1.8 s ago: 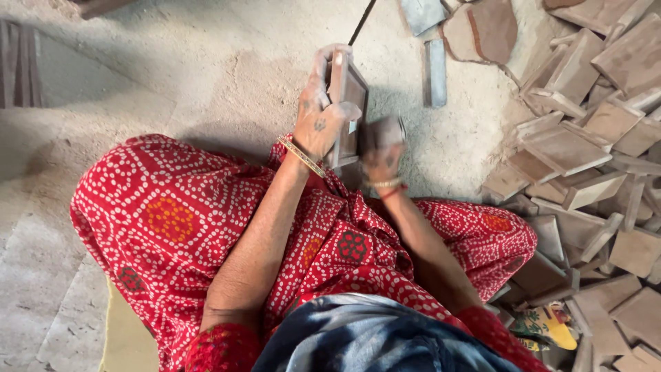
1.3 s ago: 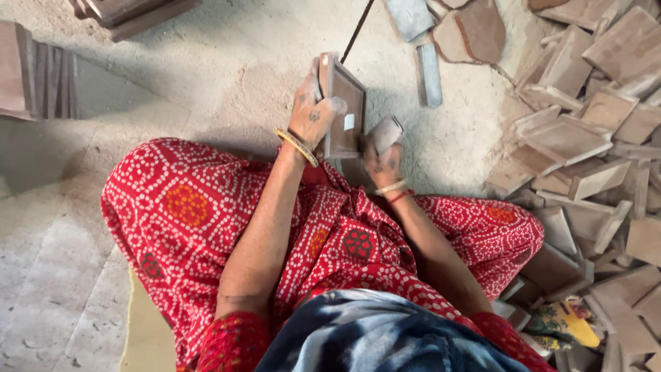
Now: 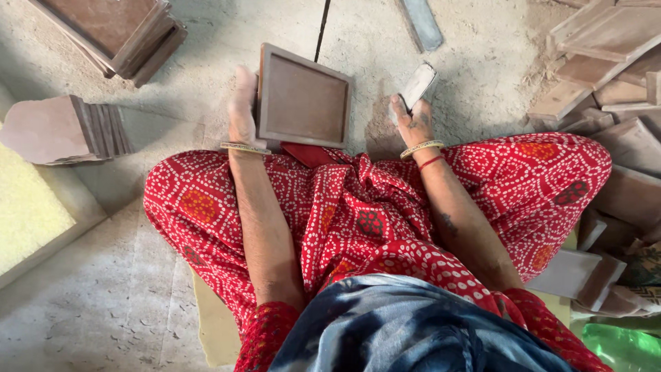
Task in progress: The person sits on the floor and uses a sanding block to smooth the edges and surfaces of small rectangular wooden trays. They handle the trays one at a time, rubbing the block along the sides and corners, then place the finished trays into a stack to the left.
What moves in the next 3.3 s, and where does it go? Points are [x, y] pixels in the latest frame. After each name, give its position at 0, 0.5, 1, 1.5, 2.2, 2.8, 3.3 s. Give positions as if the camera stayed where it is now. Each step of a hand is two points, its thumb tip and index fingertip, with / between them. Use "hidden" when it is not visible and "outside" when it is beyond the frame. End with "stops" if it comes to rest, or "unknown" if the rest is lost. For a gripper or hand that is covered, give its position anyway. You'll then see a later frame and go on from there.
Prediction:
rectangular wooden tray: [305, 98] [336, 50] outside outside outside outside [104, 15]
sandpaper-wrapped sanding block: [416, 87] [427, 77] [425, 74] [424, 76] [422, 78] [420, 78] [413, 78]
left hand: [252, 73]/[270, 67] [284, 71]/[279, 47] [139, 3]/outside [184, 46]/[153, 3] [142, 37]/outside outside [206, 22]/outside
right hand: [391, 95]/[394, 106] [396, 92]/[404, 99] [399, 79]/[402, 89] [399, 85]/[404, 93] [401, 88]/[407, 95] [398, 87]/[405, 93] [393, 88]/[402, 94]

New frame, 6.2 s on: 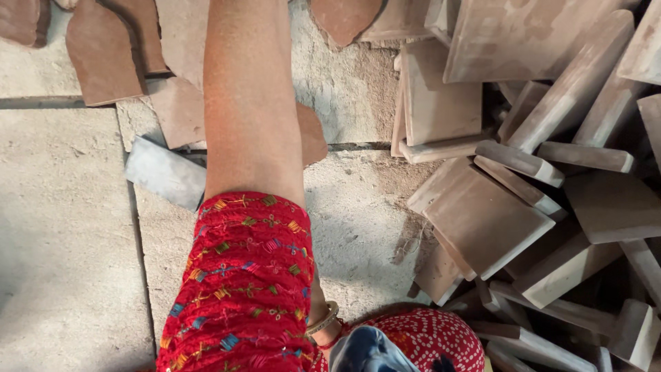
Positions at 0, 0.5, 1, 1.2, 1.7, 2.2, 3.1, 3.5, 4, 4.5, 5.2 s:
rectangular wooden tray: hidden hidden [208, 7] [223, 18] [145, 251] [143, 297] stops
sandpaper-wrapped sanding block: hidden [274, 230] [277, 231] [277, 227] [286, 210] [236, 273] [134, 273] [138, 264] [132, 259] [138, 258] [147, 253]
narrow gray sandpaper strip: [243, 208] [243, 208] [243, 208] [243, 208] [243, 208] [243, 208] [145, 148] [184, 185] [492, 79] [445, 78] [438, 98]
wide blue-gray sandpaper piece: [165, 174] [165, 174] [165, 174] [165, 174] [165, 174] [165, 174] [165, 174] [178, 177] [477, 77] [433, 72] [424, 87]
right hand: [270, 264]/[267, 255] [262, 250]/[262, 241] [260, 249]/[274, 242] [262, 245]/[273, 239] [277, 231]/[285, 224] [245, 292]/[256, 277] [165, 141]/[198, 109] [187, 184]/[219, 135] [469, 101]/[519, 46] [439, 93]/[474, 67] [492, 90]/[507, 102]

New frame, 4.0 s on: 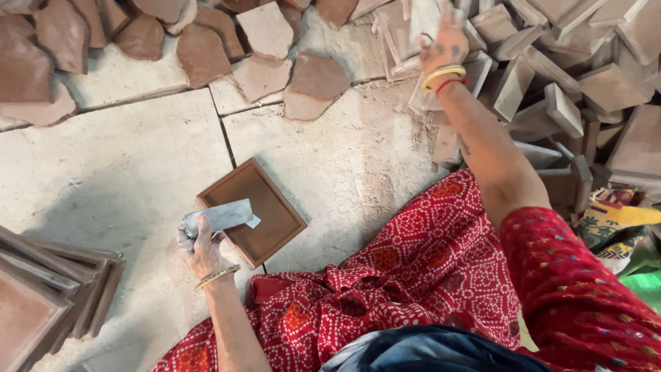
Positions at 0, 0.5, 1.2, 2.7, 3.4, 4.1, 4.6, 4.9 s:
rectangular wooden tray: [252, 213] [252, 213] [252, 213] [275, 189] [270, 195] [272, 193] [276, 200] [273, 204]
sandpaper-wrapped sanding block: [219, 217] [222, 217] [224, 219] [325, 178] [321, 191] [322, 188] [334, 200] [330, 204]
narrow gray sandpaper strip: [428, 19] [403, 28] [403, 39] hidden hidden hidden hidden hidden
wide blue-gray sandpaper piece: [419, 27] [393, 33] [392, 42] hidden hidden hidden hidden hidden
left hand: [201, 218]/[195, 221] [204, 221]/[198, 221] [206, 220]/[200, 221] [269, 202]/[243, 200] [295, 207]/[265, 183] [267, 192]/[235, 192] [264, 205]/[240, 195] [262, 199]/[226, 190]
right hand: [420, 47]/[435, 8] [401, 50]/[415, 27] [430, 35]/[441, 39] [337, 188]/[329, 175] [328, 209]/[325, 193] [329, 207]/[325, 186] [332, 204]/[337, 184] [325, 206]/[338, 198]

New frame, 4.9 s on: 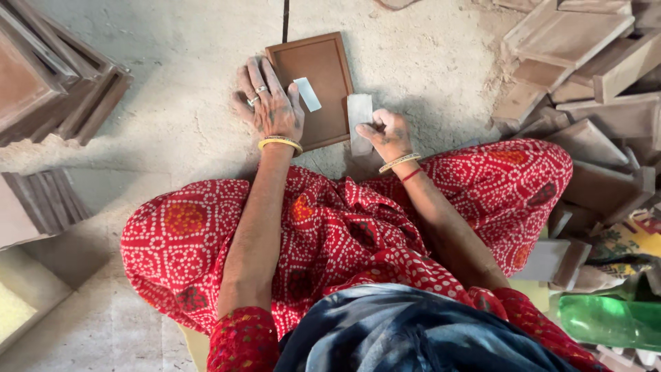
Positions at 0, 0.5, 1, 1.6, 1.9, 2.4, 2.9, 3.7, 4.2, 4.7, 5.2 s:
rectangular wooden tray: [310, 93] [315, 98] [317, 99] [314, 91] [319, 97] [318, 97] [311, 104] [347, 121] [342, 133] [344, 123] [341, 123]
sandpaper-wrapped sanding block: [360, 124] [347, 69] [341, 43] [367, 127] [351, 67] [360, 139] [384, 93] [313, 105] [333, 107] [379, 106] [371, 109]
left hand: [295, 87]/[261, 58] [299, 97]/[263, 67] [302, 100]/[264, 69] [302, 90]/[264, 61] [302, 99]/[265, 68] [297, 72]/[279, 41] [294, 97]/[290, 76] [345, 117]/[341, 106] [350, 132]/[351, 124] [344, 125]/[327, 115] [346, 123]/[346, 109]
right hand: [355, 124]/[370, 122] [334, 62]/[360, 63] [328, 40]/[345, 45] [363, 129]/[383, 133] [343, 65]/[361, 76] [355, 141]/[376, 143] [383, 108]/[391, 106] [326, 111]/[324, 75] [349, 121]/[348, 86] [382, 125]/[385, 89] [366, 127]/[364, 87]

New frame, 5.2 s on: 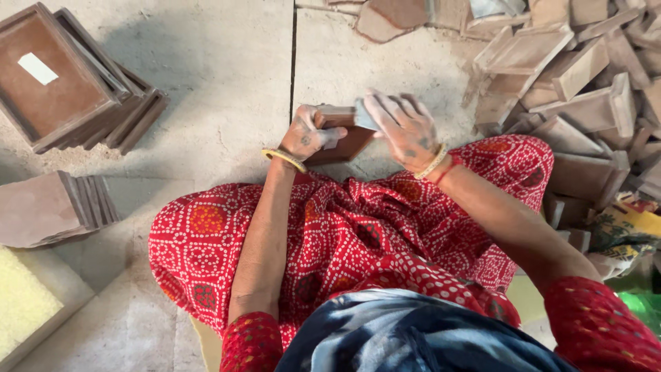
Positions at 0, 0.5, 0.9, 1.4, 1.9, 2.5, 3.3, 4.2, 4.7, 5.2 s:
rectangular wooden tray: [343, 132] [347, 129] [341, 125] [337, 139] [335, 142] [333, 143] [335, 140] [358, 130] [365, 139] [365, 135]
sandpaper-wrapped sanding block: [368, 113] [381, 96] [382, 88] [328, 84] [308, 91] [313, 88] [357, 87] [317, 114] [325, 120] [317, 117]
left hand: [347, 133]/[347, 122] [344, 128]/[331, 118] [344, 116]/[325, 97] [347, 122]/[342, 95] [335, 131]/[334, 101] [334, 133]/[338, 115] [336, 134]/[334, 120] [336, 148]/[338, 134] [345, 143]/[352, 128] [335, 144]/[342, 125]
right hand: [365, 130]/[360, 93] [386, 115]/[382, 90] [394, 104]/[397, 70] [333, 95]/[336, 66] [316, 100]/[320, 75] [319, 100]/[323, 90] [358, 97]/[356, 87] [328, 124]/[330, 107] [346, 129]/[339, 104] [338, 124]/[332, 104]

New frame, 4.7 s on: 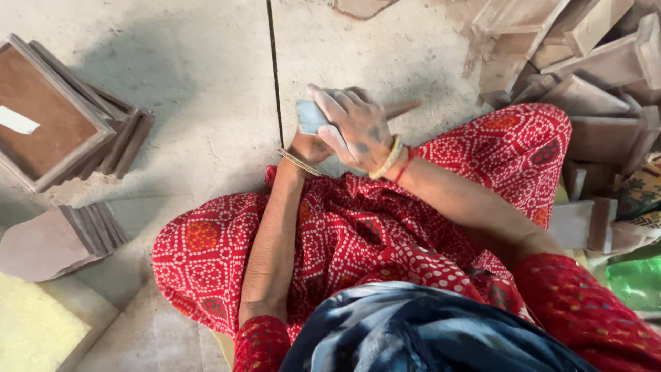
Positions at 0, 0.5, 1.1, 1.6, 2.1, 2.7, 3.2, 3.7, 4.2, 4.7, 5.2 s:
rectangular wooden tray: [362, 126] [362, 121] [334, 122] [332, 131] [352, 135] [332, 137] [354, 112] [356, 115] [336, 110] [335, 112] [330, 124]
sandpaper-wrapped sanding block: [314, 115] [304, 115] [369, 81] [315, 87] [304, 106] [355, 97] [390, 46] [366, 81] [380, 78] [362, 63] [316, 76]
left hand: [341, 133]/[347, 116] [332, 134]/[336, 114] [326, 120]/[302, 114] [321, 132]/[322, 102] [328, 148]/[336, 136] [321, 140]/[324, 127] [334, 155]/[332, 131] [351, 128]/[346, 128] [332, 114]/[311, 118] [334, 115]/[330, 100] [332, 121]/[331, 98]
right hand: [337, 122]/[327, 96] [326, 119]/[319, 97] [381, 83]/[386, 68] [317, 92]/[323, 81] [320, 109]/[315, 99] [359, 99]/[352, 100] [403, 60]/[379, 64] [371, 75]/[361, 72] [373, 73]/[376, 57] [374, 51]/[379, 50] [315, 70]/[323, 66]

